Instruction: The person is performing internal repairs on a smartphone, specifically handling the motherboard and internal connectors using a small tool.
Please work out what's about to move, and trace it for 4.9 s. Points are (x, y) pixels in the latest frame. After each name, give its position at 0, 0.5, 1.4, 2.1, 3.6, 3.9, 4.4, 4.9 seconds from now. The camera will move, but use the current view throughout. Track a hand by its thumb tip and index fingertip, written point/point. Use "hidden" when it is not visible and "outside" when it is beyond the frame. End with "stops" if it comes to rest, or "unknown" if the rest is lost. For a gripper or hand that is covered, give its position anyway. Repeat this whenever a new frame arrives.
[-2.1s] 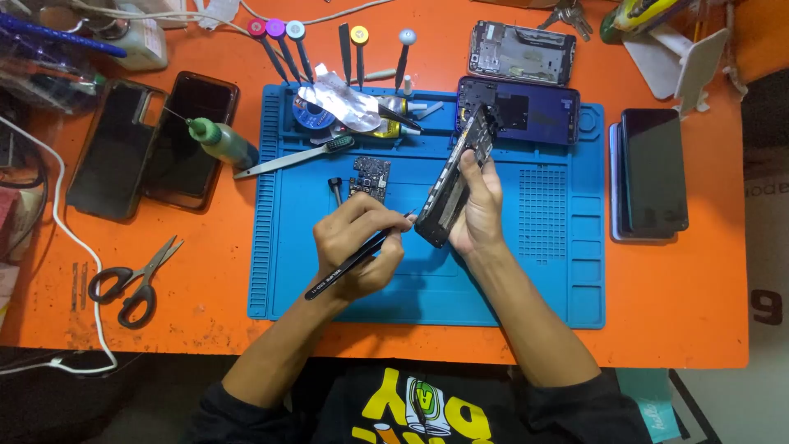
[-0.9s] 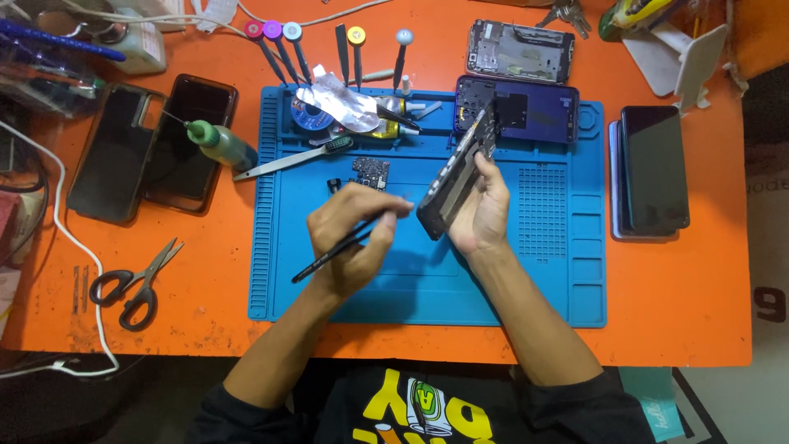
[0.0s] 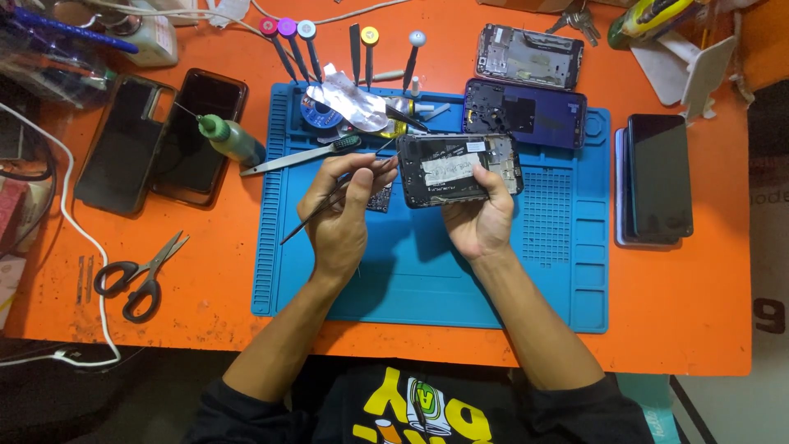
opened smartphone chassis with battery: (460, 169) (460, 170) (475, 158) (481, 183) (474, 164) (473, 165) (452, 176) (440, 185)
black tweezers: (333, 197) (330, 198) (349, 221) (346, 202) (386, 266) (388, 262) (390, 243) (383, 233)
left hand: (367, 167)/(375, 153) (360, 163)/(370, 148) (387, 182)/(399, 182) (390, 178)/(403, 167) (414, 239)/(438, 222) (417, 231)/(439, 219) (410, 214)/(433, 200) (404, 199)/(424, 184)
right hand: (474, 166)/(461, 157) (474, 169)/(463, 158) (491, 158)/(480, 150) (509, 170)/(483, 132) (491, 150)/(461, 136) (486, 152)/(464, 137) (460, 167)/(457, 147) (442, 179)/(442, 161)

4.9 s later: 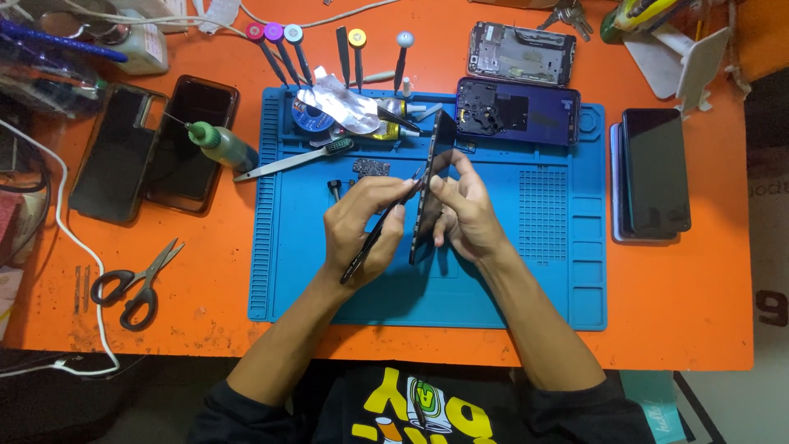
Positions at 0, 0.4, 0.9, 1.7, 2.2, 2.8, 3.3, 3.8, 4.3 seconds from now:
opened smartphone chassis with battery: (433, 185) (445, 175) (446, 174) (428, 194) (418, 209) (425, 200) (442, 183) (438, 190) (427, 205)
black tweezers: (374, 236) (378, 254) (375, 257) (366, 239) (357, 224) (354, 242) (366, 264) (360, 259) (349, 238)
left hand: (394, 201)/(414, 186) (402, 223)/(424, 212) (400, 225)/(421, 218) (385, 202)/(406, 188) (373, 191)/(383, 171) (385, 208)/(403, 196) (401, 238)/(425, 240) (395, 239)/(421, 243) (383, 211)/(404, 210)
right hand: (434, 179)/(435, 161) (453, 162)/(444, 148) (456, 159)/(448, 146) (427, 187)/(426, 166) (413, 203)/(412, 173) (425, 187)/(420, 166) (447, 165)/(426, 150) (442, 171)/(419, 155) (429, 185)/(410, 165)

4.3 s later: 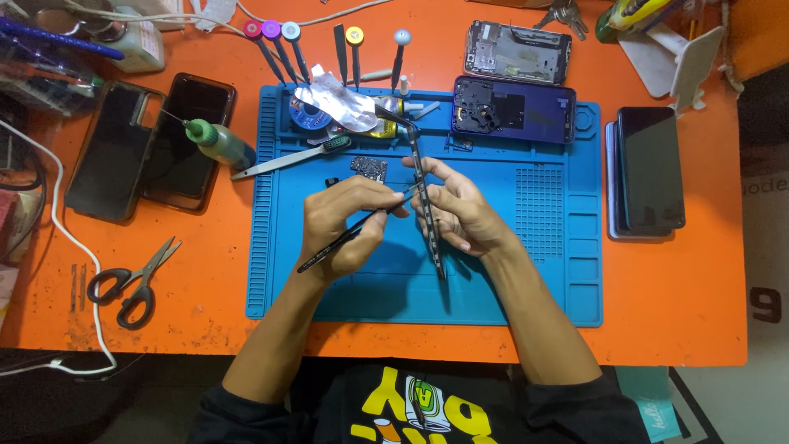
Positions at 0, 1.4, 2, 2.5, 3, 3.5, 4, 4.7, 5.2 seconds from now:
opened smartphone chassis with battery: (425, 202) (459, 197) (481, 182) (522, 177) (476, 168) (467, 168) (463, 172) (426, 208) (423, 213)
black tweezers: (349, 234) (340, 241) (336, 244) (410, 273) (454, 290) stops
phone motherboard: (369, 169) (369, 169) (369, 169) (369, 169) (369, 169) (380, 178) (384, 179) (366, 162) (389, 169)
left hand: (382, 208)/(403, 206) (374, 229)/(398, 211) (377, 229)/(396, 222) (417, 211)/(427, 208) (402, 208)/(412, 205) (378, 197)/(355, 168) (375, 194)/(378, 148) (375, 175)/(365, 133) (385, 176)/(388, 144)
right hand: (427, 183)/(409, 163) (419, 203)/(470, 151) (427, 197)/(484, 135) (576, 162)/(495, 106) (533, 139)/(455, 126) (503, 134)/(453, 130) (494, 131)/(454, 136) (420, 199)/(413, 145) (410, 207)/(405, 149)

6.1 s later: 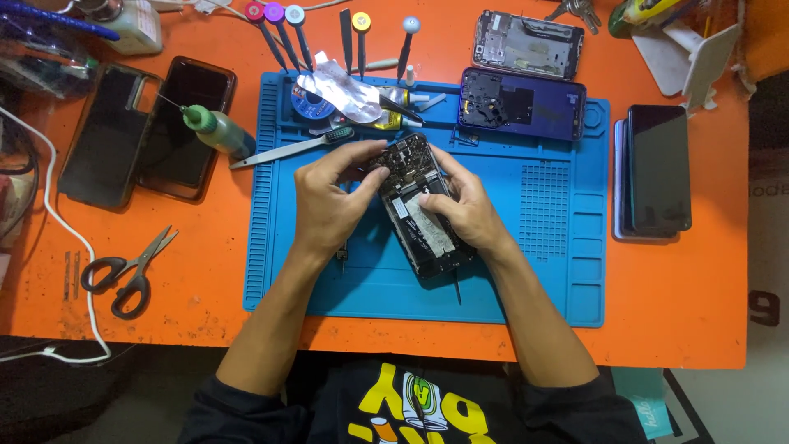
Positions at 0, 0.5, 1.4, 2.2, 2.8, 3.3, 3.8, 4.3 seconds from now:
opened smartphone chassis with battery: (427, 207) (427, 206) (426, 210) (421, 215) (427, 226) (368, 155) (378, 152) (417, 173)
black tweezers: (456, 285) (456, 285) (456, 285) (456, 285) (456, 285) (456, 285) (474, 266) (506, 201)
phone motherboard: (406, 162) (409, 161) (410, 164) (410, 168) (419, 180) (325, 126) (328, 133) (376, 164)
left hand: (382, 168)/(384, 142) (379, 167)/(379, 150) (391, 176)/(395, 144) (390, 180)/(393, 145) (408, 196)/(414, 160) (321, 149)/(304, 120) (330, 159)/(305, 95) (386, 192)/(364, 122)
right hand: (416, 197)/(412, 136) (419, 194)/(416, 133) (437, 174)/(418, 153) (430, 170)/(413, 172) (435, 173)/(422, 175) (448, 170)/(456, 159) (460, 196)/(458, 183) (487, 151)/(490, 146)

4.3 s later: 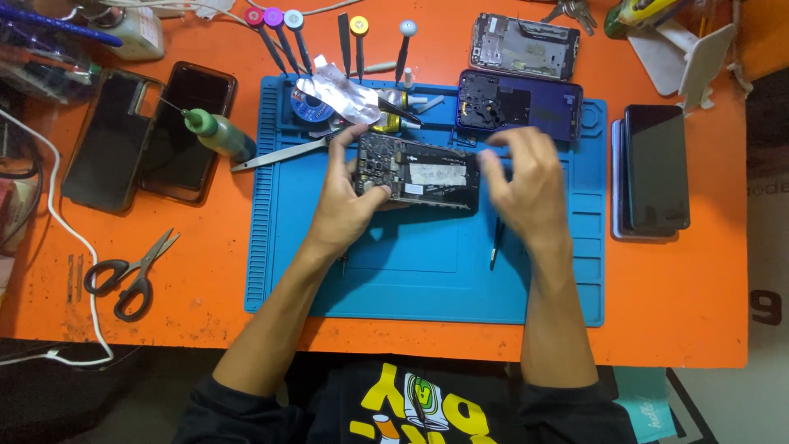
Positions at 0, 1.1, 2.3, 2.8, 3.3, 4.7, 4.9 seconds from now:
opened smartphone chassis with battery: (417, 174) (409, 181) (413, 182) (404, 182) stops
phone motherboard: (376, 165) (372, 177) (380, 178) stops
left hand: (386, 194)/(364, 124) (376, 200)/(358, 148) (373, 170)/(372, 146) (370, 168)/(370, 146) (360, 163)/(368, 152) (354, 168)/(368, 154) (353, 167)/(369, 154)
right hand: (486, 152)/(489, 146) (417, 213)/(419, 151) (407, 214)/(403, 159) (398, 213)/(395, 159) (397, 215)/(390, 159) (382, 208)/(382, 158) (382, 208)/(381, 158)

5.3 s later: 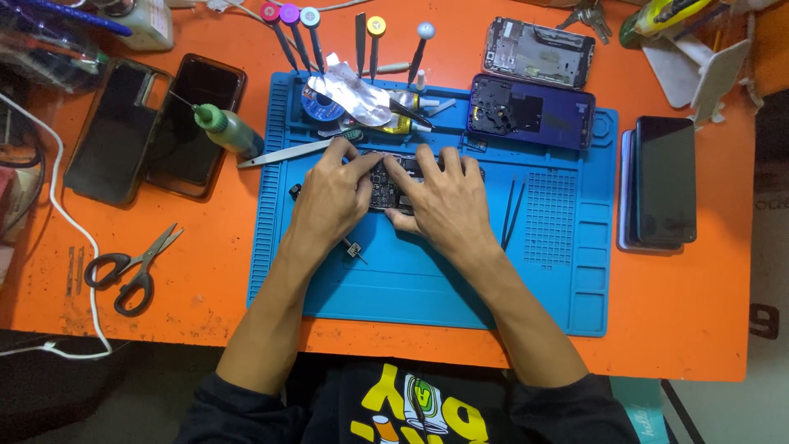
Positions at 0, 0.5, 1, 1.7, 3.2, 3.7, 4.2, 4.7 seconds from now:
phone motherboard: (383, 185) (384, 179) (387, 180) (379, 180) (382, 168) stops
black precision screwdriver: (348, 244) (348, 244) (348, 244) (339, 231) (331, 175) stops
left hand: (363, 170)/(379, 157) (361, 167)/(370, 153) (371, 177)/(378, 168) (334, 189)/(321, 173) (387, 200)/(392, 186) (380, 198)/(389, 191) (380, 200)/(389, 204) (381, 206)/(387, 209)
right hand: (390, 209)/(385, 156) (395, 209)/(404, 152) (406, 213)/(409, 161) (409, 213)/(409, 164) (409, 193)/(406, 169) (407, 197)/(405, 188) stops

